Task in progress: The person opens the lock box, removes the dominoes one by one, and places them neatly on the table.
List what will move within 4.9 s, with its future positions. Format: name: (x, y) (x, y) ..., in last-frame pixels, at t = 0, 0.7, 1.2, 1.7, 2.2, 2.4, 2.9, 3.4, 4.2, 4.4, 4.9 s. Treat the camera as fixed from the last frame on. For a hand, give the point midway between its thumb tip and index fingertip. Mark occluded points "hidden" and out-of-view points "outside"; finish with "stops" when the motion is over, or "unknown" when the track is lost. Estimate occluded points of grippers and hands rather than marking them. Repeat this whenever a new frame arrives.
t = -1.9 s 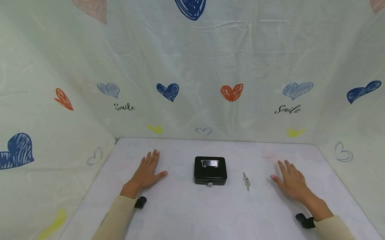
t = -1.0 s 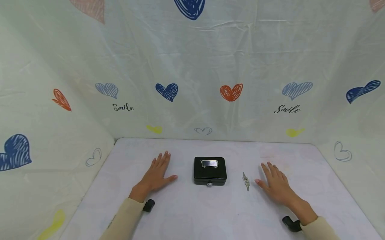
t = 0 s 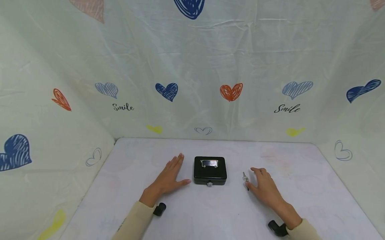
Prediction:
small silver keys on a ring: (246, 180) (246, 180) (246, 179) (246, 179) (244, 180) (244, 181) (243, 182) (241, 181) (234, 182) (230, 183) (224, 185)
left hand: (184, 169) (193, 170) (196, 170) (197, 170) (198, 170) (198, 171) (198, 170) (198, 169) stops
right hand: (249, 178) (246, 179) (245, 179) (245, 180) (245, 183) (244, 184) (244, 184) (243, 183) (233, 181) (230, 184) (222, 185)

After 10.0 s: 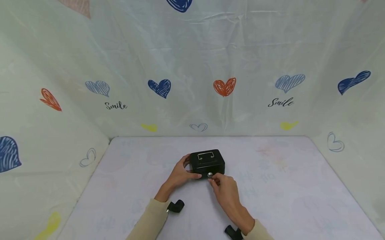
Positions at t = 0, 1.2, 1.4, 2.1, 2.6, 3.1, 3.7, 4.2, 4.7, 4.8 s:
small silver keys on a ring: (211, 179) (211, 181) (210, 181) (210, 184) (208, 186) (207, 187) stops

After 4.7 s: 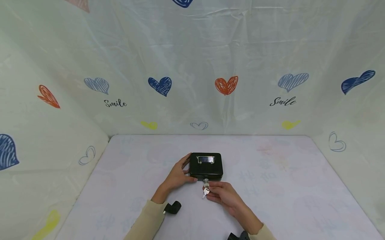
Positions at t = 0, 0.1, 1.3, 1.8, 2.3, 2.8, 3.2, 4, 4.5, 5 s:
right hand: (206, 189) (207, 190) (227, 170) (219, 168) (216, 168) stops

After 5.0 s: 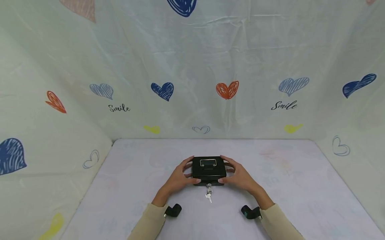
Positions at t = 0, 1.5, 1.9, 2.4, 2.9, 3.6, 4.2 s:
left hand: (195, 169) (194, 167) (194, 165) (194, 164) (193, 162) stops
right hand: (218, 169) (219, 166) (219, 165) (218, 164) (218, 162) (218, 160) (218, 158)

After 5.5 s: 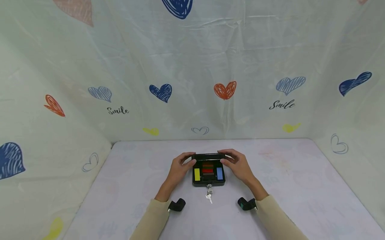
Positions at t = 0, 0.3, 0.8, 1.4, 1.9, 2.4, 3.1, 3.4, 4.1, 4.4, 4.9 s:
left hand: (194, 158) (193, 157) (193, 156) (192, 155) stops
right hand: (218, 158) (218, 157) (218, 155) (219, 153) (220, 152) (220, 150) (221, 148) stops

